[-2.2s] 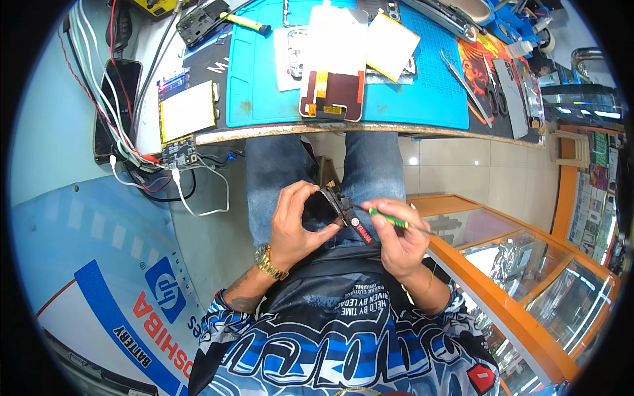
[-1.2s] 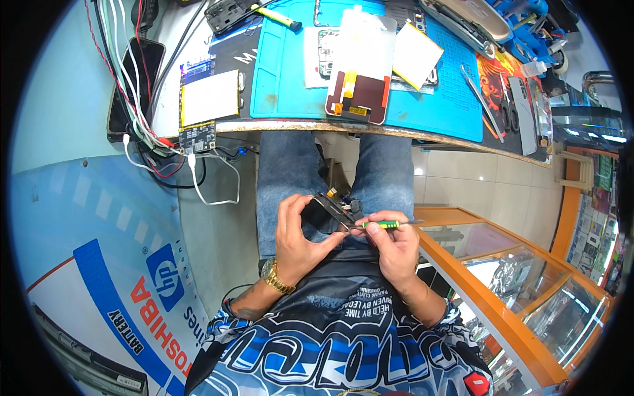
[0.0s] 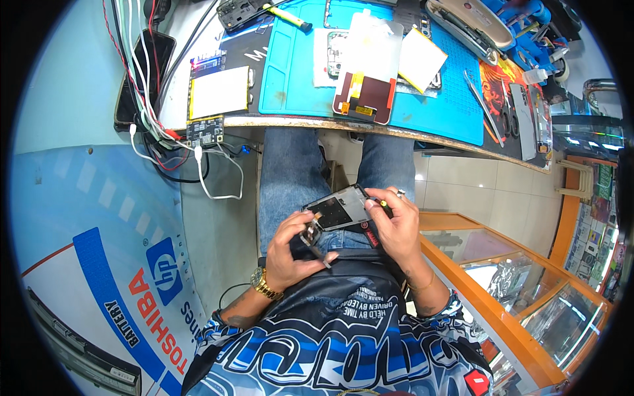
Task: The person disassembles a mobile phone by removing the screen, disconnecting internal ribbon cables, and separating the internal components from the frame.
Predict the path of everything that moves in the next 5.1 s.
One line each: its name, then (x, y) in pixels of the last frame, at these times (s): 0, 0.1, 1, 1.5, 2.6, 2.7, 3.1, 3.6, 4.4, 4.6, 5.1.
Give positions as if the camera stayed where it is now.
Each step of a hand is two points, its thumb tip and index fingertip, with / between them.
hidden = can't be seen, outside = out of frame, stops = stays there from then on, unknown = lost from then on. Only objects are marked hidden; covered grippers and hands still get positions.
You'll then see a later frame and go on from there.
green-handled pry tool: (382, 203) (390, 200) (439, 201) hidden hidden hidden (427, 237) (435, 220) (421, 174) (459, 117) (465, 115)
phone mid-frame with circuit board: (339, 208) (342, 206) (391, 202) (395, 183) hidden hidden (372, 222) (375, 214) (290, 168) (265, 138) (295, 114)
grey-backed phone screen with orange ribbon: (311, 245) (295, 240) (276, 237) (379, 257) hidden hidden hidden hidden hidden hidden hidden
left hand: (334, 256)/(304, 222) (314, 258)/(280, 225) (255, 247)/(252, 229) (324, 271)/(325, 198) unknown
right hand: (369, 202)/(369, 192) (375, 196)/(376, 187) (427, 196)/(425, 189) (402, 192)/(401, 188) (408, 198)/(407, 197) (416, 211)/(415, 207) (414, 231)/(413, 221) (419, 219)/(419, 206) (413, 162)/(401, 146) (441, 117)/(442, 105) (400, 110)/(403, 115)

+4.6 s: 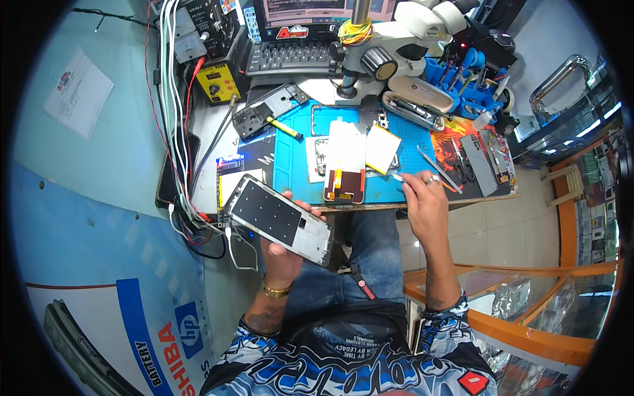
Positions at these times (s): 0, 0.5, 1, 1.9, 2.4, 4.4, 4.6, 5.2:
phone mid-frame with circuit board: (280, 220) (299, 203) (308, 205) (325, 245) (295, 222) (299, 240) (292, 236) (292, 235)
phone screen with red backing film: (345, 162) (345, 162) (348, 160) (382, 209) (380, 218) (308, 233) (301, 229) (295, 230)
left hand: (271, 253)/(290, 191) (292, 215)/(305, 184) (295, 206)/(319, 188) (302, 275)/(347, 222) (292, 257)/(306, 196) (309, 267)/(300, 206) (282, 249)/(293, 202) (267, 236)/(300, 198)
right hand: (405, 187)/(405, 177) (372, 189)/(376, 192) (357, 190)/(358, 191) (369, 277)/(378, 247) (368, 282)/(383, 219) (332, 285)/(331, 229) (336, 284)/(334, 238) (339, 262)/(332, 250)

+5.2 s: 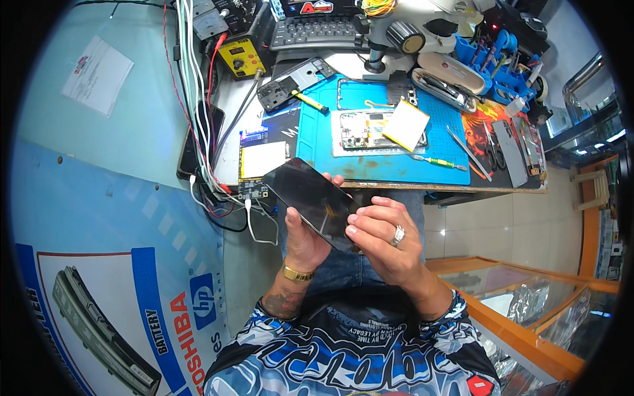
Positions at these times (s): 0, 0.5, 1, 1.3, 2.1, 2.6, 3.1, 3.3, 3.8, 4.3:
phone mid-frame with circuit board: (311, 210) (325, 211) (329, 216) (343, 220) (339, 222) (340, 226) (344, 231) (345, 230) (350, 183) (366, 190)
phone screen with red backing film: (313, 205) (324, 209) (328, 214) (343, 219) (339, 221) (340, 225) (344, 230) (345, 229) hidden hidden
left hand: (284, 210)/(322, 173) (305, 231)/(343, 182) (333, 215)/(345, 189) (347, 224)/(351, 184) (316, 205)/(282, 173) (325, 201)/(296, 173) (322, 202)/(318, 186) (315, 199)/(314, 187) (358, 217)/(343, 186) (349, 215)/(348, 193)
right hand: (357, 241)/(350, 228) (364, 261)/(357, 263) (376, 248)/(378, 236) (380, 246)/(377, 242) (378, 250)/(376, 242) (376, 256)/(371, 250) (380, 256)/(374, 243) (381, 252)/(376, 240) (379, 236)/(375, 220) (397, 199)/(408, 164)

